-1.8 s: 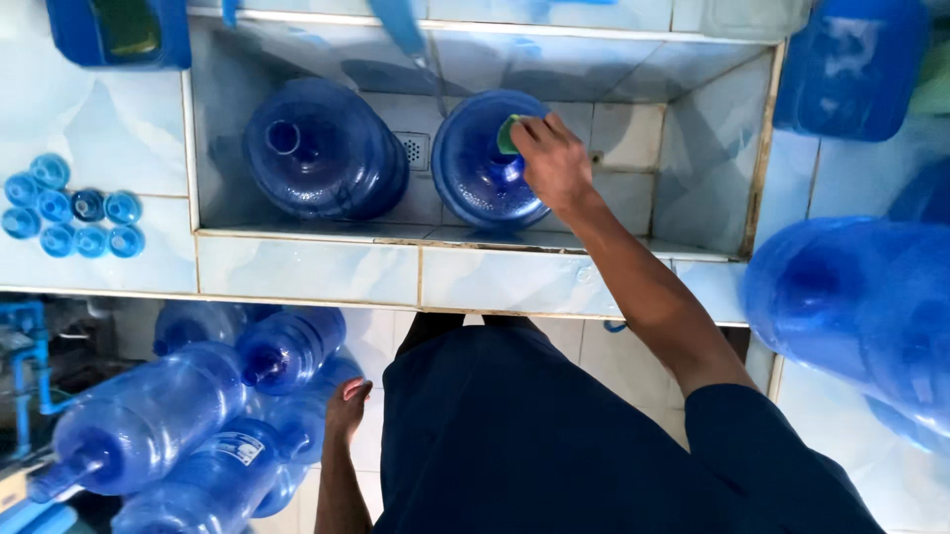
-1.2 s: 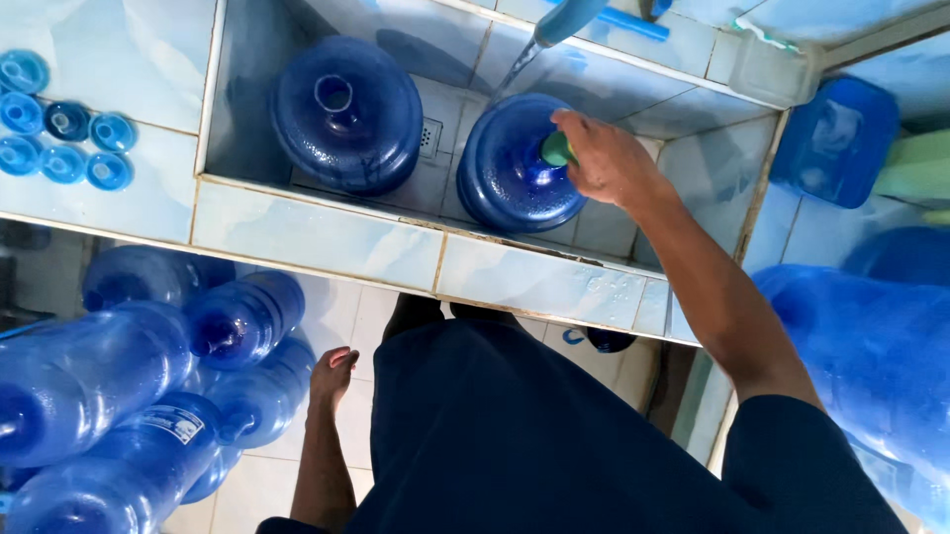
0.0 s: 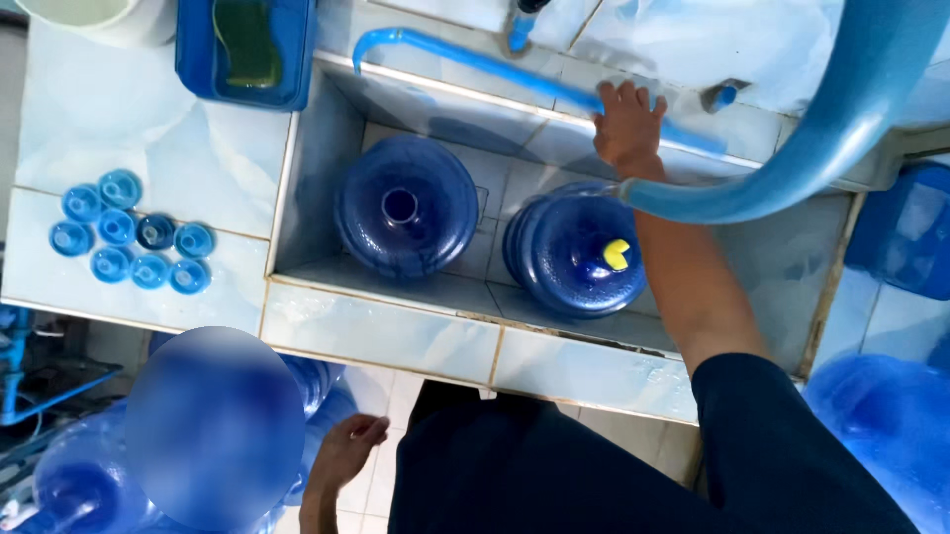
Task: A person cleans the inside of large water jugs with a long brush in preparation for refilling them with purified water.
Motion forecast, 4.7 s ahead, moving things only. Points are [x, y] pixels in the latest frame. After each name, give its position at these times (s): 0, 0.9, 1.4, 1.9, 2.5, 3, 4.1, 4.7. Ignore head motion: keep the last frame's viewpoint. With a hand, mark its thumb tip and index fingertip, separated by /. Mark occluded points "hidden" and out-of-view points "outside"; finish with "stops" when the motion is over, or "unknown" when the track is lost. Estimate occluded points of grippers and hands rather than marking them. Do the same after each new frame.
yellow and green sponge: [616, 254] [616, 254] [616, 254] [651, 279] [633, 272] [618, 265] [635, 282] [648, 256]
long bent blue pipe: [534, 82] [708, 360] [670, 419] [697, 452] outside [625, 446] [625, 463] [626, 424]
blue water jug with red writing: [574, 252] [574, 252] [585, 247] [614, 239] [635, 301] [643, 283] [667, 312] [672, 311]
left hand: [383, 412]/[385, 419] [517, 12]/[505, 22] [588, 226]/[630, 271] [642, 242]/[663, 263] [683, 407]/[687, 406] [643, 455]/[636, 429] [643, 486]/[630, 473] [634, 488]/[621, 473]
right hand: [588, 121]/[596, 88] [709, 472]/[704, 468] [683, 496]/[691, 485] [702, 533]/[713, 529] outside outside outside/[592, 529] [605, 519]/[601, 497]

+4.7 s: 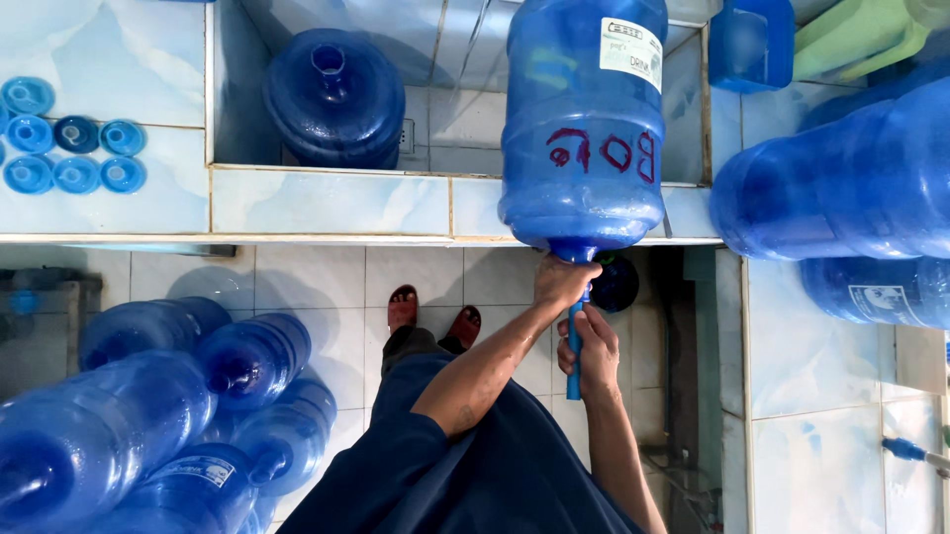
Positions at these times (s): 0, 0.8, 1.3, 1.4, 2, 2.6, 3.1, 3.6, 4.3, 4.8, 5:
yellow and green sponge: [551, 68] [581, 63] [588, 68] [559, 75] [540, 68] [572, 52] hidden hidden [600, 62] [602, 11] [582, 114]
right hand: [579, 315]/[571, 304] [571, 316]/[565, 308] [568, 315]/[559, 314] [575, 313]/[566, 312] [587, 329]/[585, 313] [574, 311]/[566, 305] [570, 314]/[563, 309] [558, 303]/[549, 304] [563, 313]/[554, 311] [569, 313]/[558, 302] [556, 313]/[544, 318]

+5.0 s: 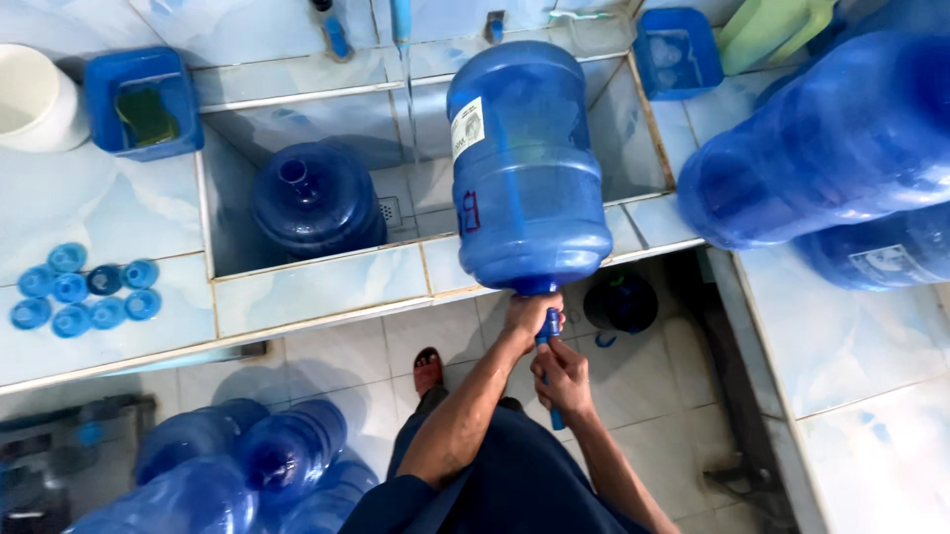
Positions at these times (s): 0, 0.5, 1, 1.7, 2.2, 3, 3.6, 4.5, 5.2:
yellow and green sponge: [522, 160] [504, 171] [491, 166] [476, 120] [464, 81] [466, 188] [492, 167] [491, 167] [496, 186]
long bent blue pipe: [540, 282] [562, 311] [564, 307] [561, 291] [533, 250] [567, 330] [564, 329] [553, 326] [563, 340]
blue water jug with red writing: [527, 168] [526, 165] [525, 166] [524, 162] [512, 164] [505, 168] [507, 170] [506, 175] [520, 176]
left hand: [563, 307]/[559, 313] [573, 295]/[570, 298] [574, 292]/[572, 296] [580, 295]/[563, 297] [568, 290]/[560, 295] [570, 289]/[565, 293] [575, 295]/[569, 300] [574, 299]/[558, 297] [578, 319]/[573, 319]
right hand: [539, 347]/[529, 355] [565, 392]/[576, 359] [566, 383]/[575, 350] [564, 352]/[570, 330] [553, 341]/[543, 359] [592, 409]/[598, 376] [589, 426]/[601, 394] [565, 390]/[571, 369] [563, 396]/[571, 363]

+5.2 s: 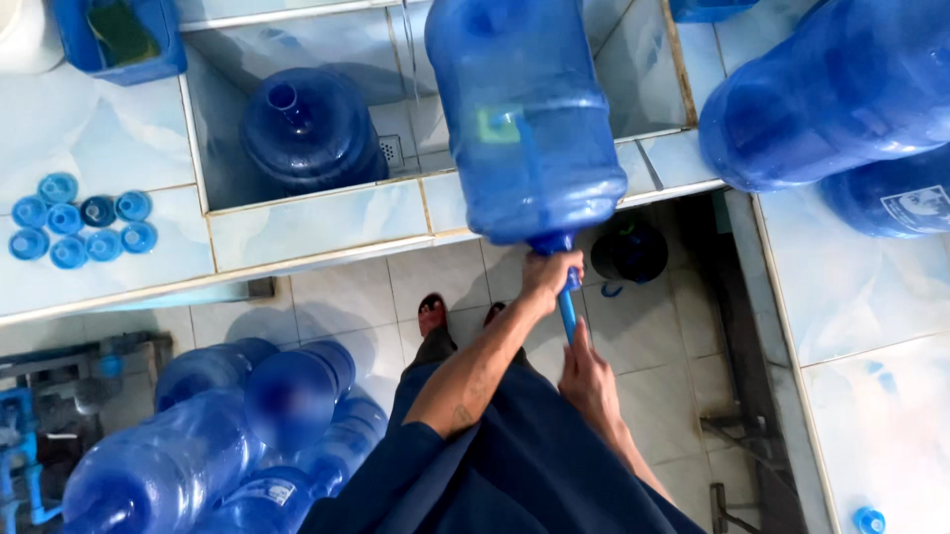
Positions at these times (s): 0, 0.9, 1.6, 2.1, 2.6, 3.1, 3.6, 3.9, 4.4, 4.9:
yellow and green sponge: [497, 126] [475, 177] [463, 158] [461, 129] [470, 169] [442, 145] [452, 164] [471, 186] [474, 199] [467, 196]
long bent blue pipe: [564, 291] [560, 333] [543, 332] [545, 303] [556, 332] [550, 312] [559, 321] [560, 340] [566, 347] [561, 331]
blue water jug with red writing: [524, 116] [495, 141] [498, 147] [501, 141] [492, 139] [501, 142] [502, 147] stops
left hand: [580, 270]/[576, 270] [565, 283]/[562, 268] [557, 297]/[544, 289] [561, 289]/[557, 284] [571, 280]/[563, 275] [563, 291]/[556, 288] [567, 294]/[560, 289] stops
right hand: [563, 347]/[572, 314] [572, 391]/[575, 360] [545, 390]/[554, 356] [547, 354]/[552, 318] [558, 394]/[569, 354] [550, 364]/[554, 332] [567, 380]/[570, 346] [559, 369]/[579, 342] [561, 356]/[569, 328] [556, 335]/[565, 319]

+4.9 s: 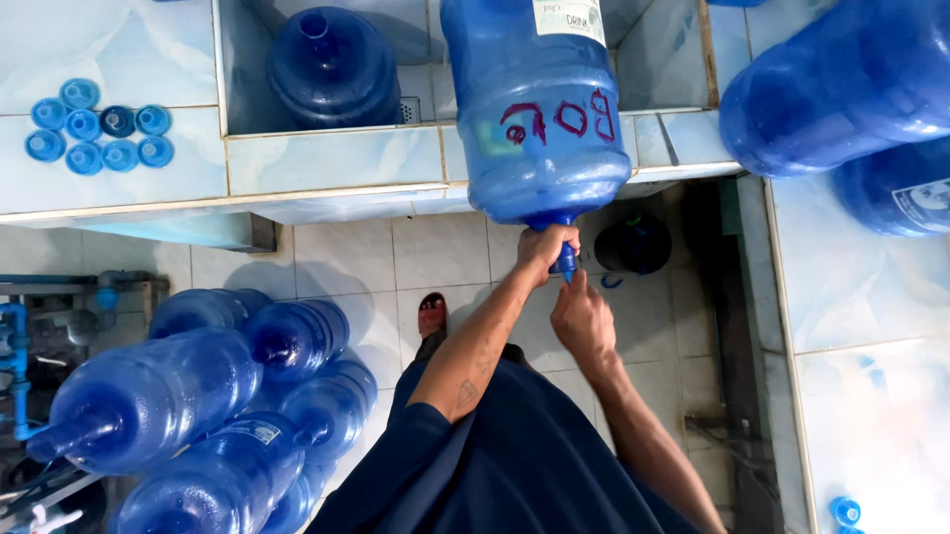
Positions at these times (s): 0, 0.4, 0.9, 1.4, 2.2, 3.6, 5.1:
yellow and green sponge: [491, 136] [518, 76] [523, 78] [576, 72] [533, 84] [587, 88] [543, 93]
blue water jug with red writing: [536, 93] [540, 89] [546, 92] [569, 89] [550, 86] [536, 84] [555, 93]
left hand: [584, 246]/[574, 240] [583, 240]/[580, 239] [593, 238]/[587, 241] [600, 234]/[593, 230] [590, 230]/[581, 229] [588, 224]/[578, 226] [594, 235]/[585, 236]
right hand: [563, 285]/[573, 272] [571, 272]/[559, 290] [574, 276]/[561, 298] [582, 273]/[564, 297] [565, 280]/[551, 309] [577, 286]/[564, 317] [554, 321]/[567, 319]

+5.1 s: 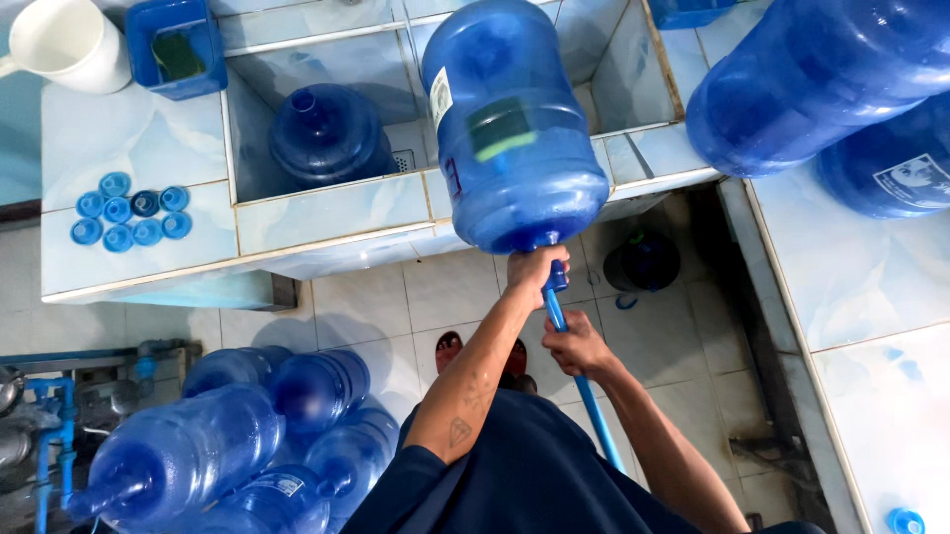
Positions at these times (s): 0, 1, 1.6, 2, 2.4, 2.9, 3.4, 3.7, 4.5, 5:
yellow and green sponge: [500, 129] [514, 125] [534, 133] [529, 143] [533, 144] [474, 138] [509, 140] [501, 135] [522, 141] [515, 140]
blue water jug with red writing: [514, 128] [500, 127] [501, 127] [476, 122] [468, 127] [477, 128] [470, 132] [467, 135] [466, 124] [462, 125]
left hand: [571, 251]/[564, 254] [561, 243]/[557, 244] [560, 247]/[552, 250] [559, 233]/[550, 238] [554, 231]/[545, 235] [546, 245]/[541, 245] [544, 247]/[541, 242] [549, 242]/[542, 248] [547, 228]/[540, 233] [545, 227]/[537, 232]
right hand: [543, 338]/[555, 335] [537, 330]/[550, 333] [559, 295]/[549, 324] [559, 313]/[555, 338] [555, 308]/[553, 335] [545, 300]/[548, 322] stops

